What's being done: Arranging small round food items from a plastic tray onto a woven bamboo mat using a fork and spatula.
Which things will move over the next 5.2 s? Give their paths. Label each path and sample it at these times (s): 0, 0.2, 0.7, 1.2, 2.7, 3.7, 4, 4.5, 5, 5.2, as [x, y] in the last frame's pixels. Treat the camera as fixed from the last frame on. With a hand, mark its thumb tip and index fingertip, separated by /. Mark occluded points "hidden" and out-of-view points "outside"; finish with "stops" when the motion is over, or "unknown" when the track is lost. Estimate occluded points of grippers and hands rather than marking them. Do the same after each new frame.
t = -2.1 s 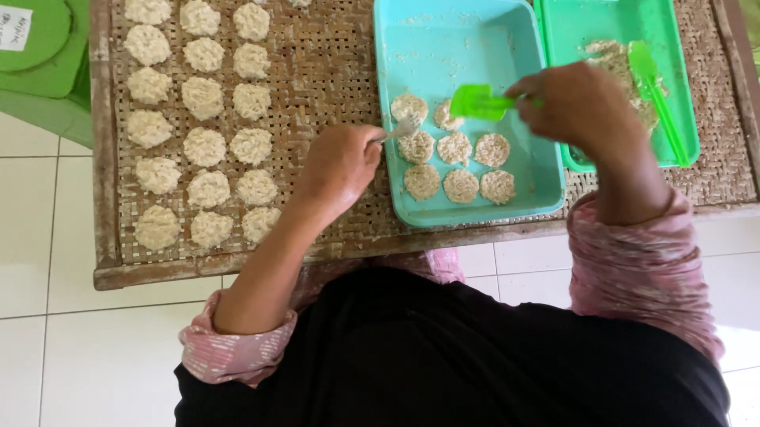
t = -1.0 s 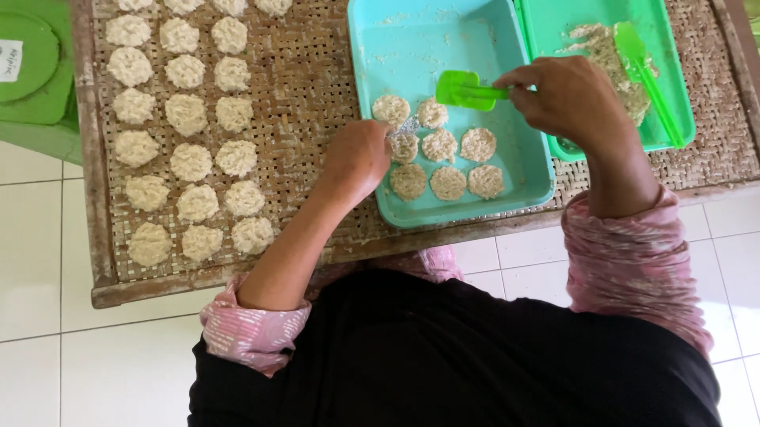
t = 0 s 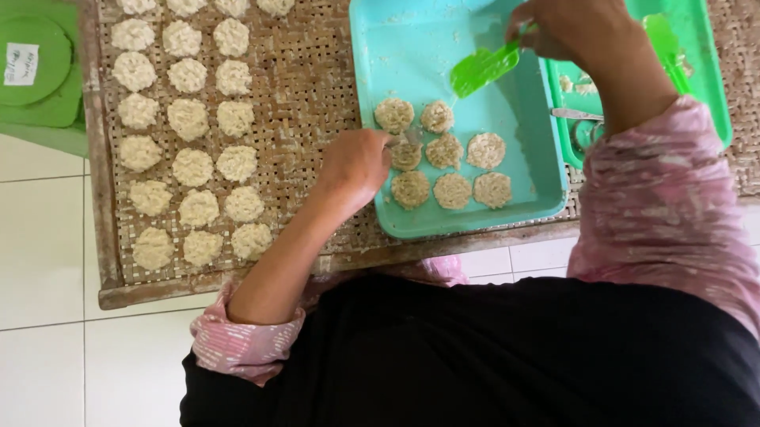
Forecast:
metal fork: [401, 139] [402, 140] [399, 135] outside [242, 8] [234, 11] [237, 22] [228, 11] [221, 19] [214, 14]
green plastic spatula: [492, 65] [477, 65] [467, 94] outside outside outside outside outside outside outside
small round rice patty: [437, 116] [437, 116] [431, 116] outside [234, 16] [230, 30] stops
left hand: [380, 155]/[389, 150] [377, 154]/[387, 154] [381, 148]/[393, 144] [244, 39]/[263, 24] [235, 33]/[247, 49] [215, 38]/[233, 33] [215, 42]/[235, 44] [212, 33]/[227, 41] [201, 42]/[225, 51] [192, 37]/[214, 31]
right hand: [523, 44]/[513, 36] [505, 37]/[495, 32] [483, 74]/[478, 73] outside outside outside outside outside outside outside

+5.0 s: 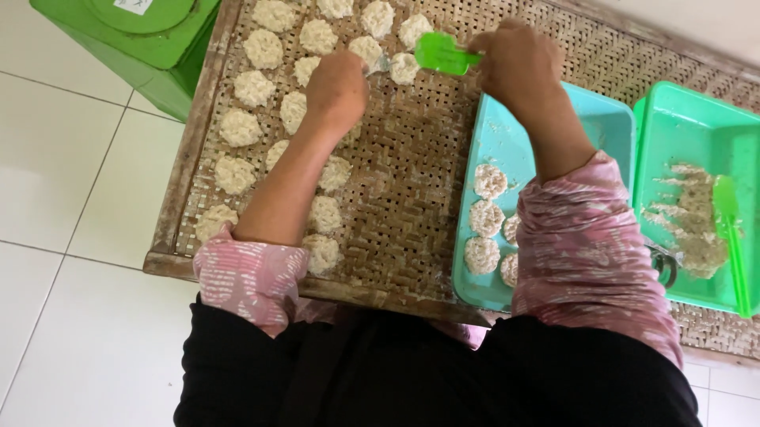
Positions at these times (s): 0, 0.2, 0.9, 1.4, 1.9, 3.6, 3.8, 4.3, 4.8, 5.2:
metal fork: [375, 68] [372, 63] [372, 68] [378, 81] [375, 75] [407, 133] [430, 168] [435, 184] [431, 191] [430, 191]
green plastic spatula: [451, 56] [455, 45] [433, 58] [445, 55] [447, 62] [556, 147] [556, 191] [543, 193] stops
left hand: [354, 78]/[365, 91] [349, 73]/[364, 75] [353, 78]/[363, 78] [355, 90]/[370, 89] [351, 86]/[365, 79] [382, 146]/[394, 138] [404, 182]/[417, 171] [410, 200]/[422, 184] [408, 204]/[418, 191] [408, 205]/[418, 191]
right hand: [485, 59]/[472, 46] [490, 52]/[476, 44] [464, 59]/[451, 51] [476, 61]/[465, 42] [477, 69]/[468, 52] [608, 171]/[597, 153] [600, 198]/[590, 184] [580, 196]/[572, 185] [567, 200]/[561, 188] [574, 195]/[570, 185]

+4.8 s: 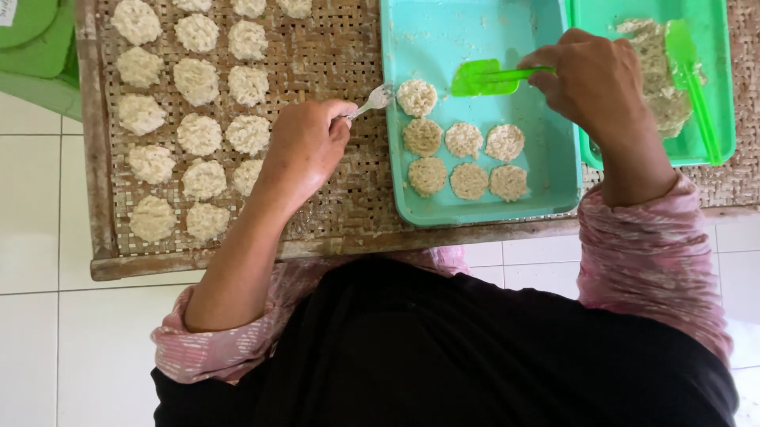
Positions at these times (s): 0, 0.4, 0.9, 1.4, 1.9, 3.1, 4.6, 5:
metal fork: [368, 104] [366, 106] [379, 109] [380, 111] [381, 112] [385, 105] [384, 94] [380, 110]
green plastic spatula: [494, 77] [499, 71] [489, 87] [526, 41] [492, 90] outside [518, 42] [495, 54]
left hand: [343, 129]/[353, 108] [344, 129]/[353, 108] [355, 128]/[364, 114] [355, 133]/[365, 117] [356, 130]/[367, 117] [360, 129]/[371, 110] [358, 113]/[372, 97] [351, 130]/[365, 115]
right hand: [534, 76]/[526, 62] [542, 68]/[536, 55] [533, 84]/[522, 73] [576, 44]/[568, 28] [536, 87]/[525, 76] outside [569, 34]/[549, 25] [525, 36]/[522, 27]

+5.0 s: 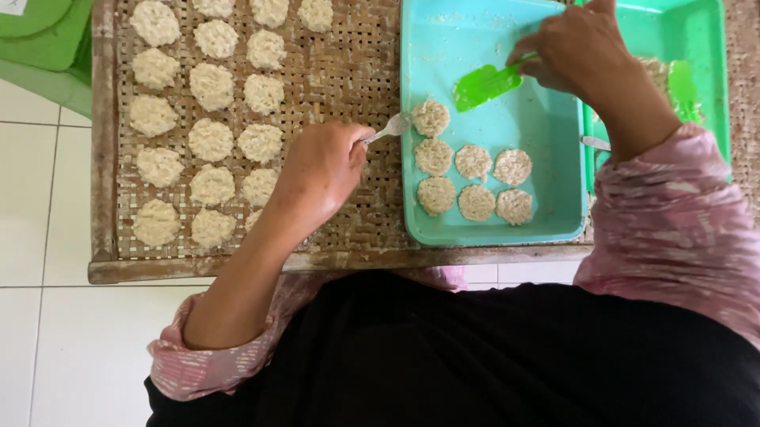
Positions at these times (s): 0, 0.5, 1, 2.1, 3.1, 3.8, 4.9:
metal fork: [385, 132] [388, 131] [348, 80] [307, 66] [291, 30] [257, 36] [273, 41]
green plastic spatula: [494, 83] [460, 100] [479, 82] [355, 15] outside outside outside
small round rice patty: [430, 117] [425, 117] [430, 93] [292, 40] stops
left hand: [355, 150]/[370, 136] [360, 154]/[376, 137] [316, 118]/[326, 91] [280, 86]/[302, 60] [272, 54]/[296, 39] [234, 70]/[250, 39] [250, 61]/[271, 49]
right hand: [523, 69]/[521, 60] [482, 89]/[478, 75] [505, 80]/[489, 71] outside outside outside outside

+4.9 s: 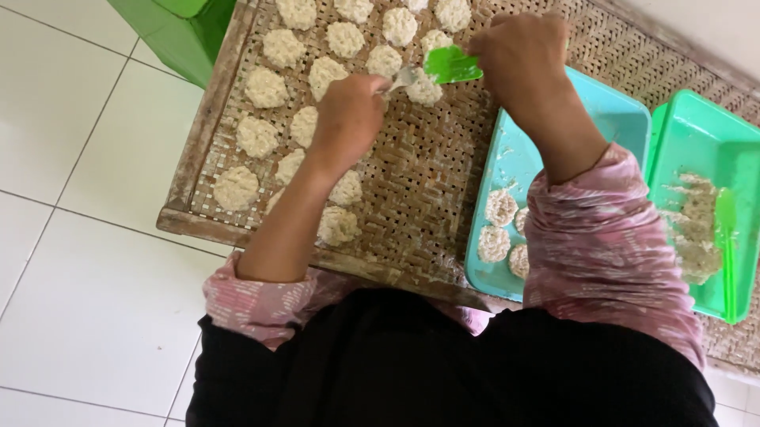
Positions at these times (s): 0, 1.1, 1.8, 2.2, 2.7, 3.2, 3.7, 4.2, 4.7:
metal fork: [397, 82] [408, 81] [398, 74] [385, 75] [386, 75] [392, 86] [407, 93] [388, 83] [403, 129]
green plastic spatula: [457, 64] [471, 76] [470, 62] [463, 80] [463, 73] [468, 68] [458, 82] [444, 73] [542, 130]
left hand: [374, 91]/[391, 88] [388, 87]/[403, 85] [377, 85]/[394, 83] [365, 86]/[380, 73] [365, 88]/[382, 75] [372, 96]/[384, 89] [388, 96]/[400, 90] [368, 91]/[383, 90] [378, 150]/[390, 130]
right hand: [493, 51]/[483, 51] [500, 69]/[494, 63] [497, 61]/[493, 54] [486, 63]/[487, 62] [492, 58]/[488, 63] [505, 57]/[507, 64] [485, 75]/[484, 74] [470, 61]/[473, 64] [593, 138]/[589, 122]

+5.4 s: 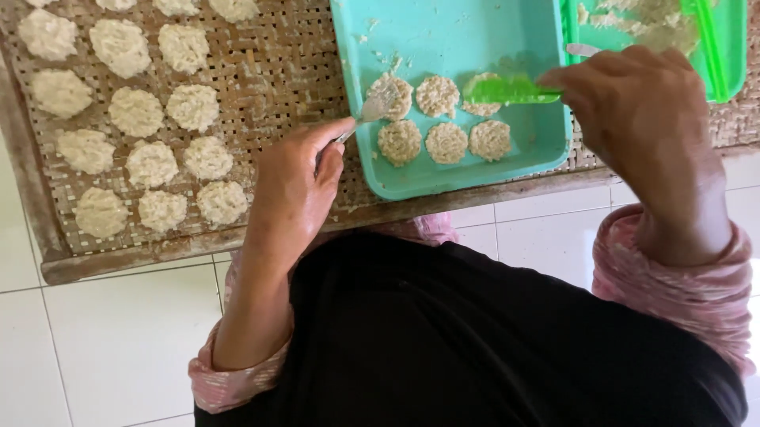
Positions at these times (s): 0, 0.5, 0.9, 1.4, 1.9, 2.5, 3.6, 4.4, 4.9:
metal fork: [361, 119] [361, 122] [352, 120] [340, 119] [340, 116] [340, 112] [364, 111] [385, 88] [221, 32]
green plastic spatula: [518, 90] [482, 104] [493, 83] [452, 56] outside [396, 16] [473, 54] [431, 96] outside
small round rice patty: [389, 97] [389, 97] [389, 97] [389, 97] [389, 97] [389, 97] [389, 97] [393, 117] [361, 22]
left hand: [340, 156]/[349, 119] [339, 159]/[348, 122] [331, 156]/[337, 121] [320, 156]/[327, 118] [312, 149]/[325, 121] [319, 151]/[326, 115] [340, 144]/[353, 111] [372, 125]/[369, 95] [216, 101]/[204, 51]
right hand: [559, 74]/[551, 79] [538, 70]/[513, 89] [538, 92]/[518, 69] [485, 34]/[470, 29] [442, 0]/[430, 3] outside [500, 19]/[489, 19] [439, 72]/[437, 79] outside

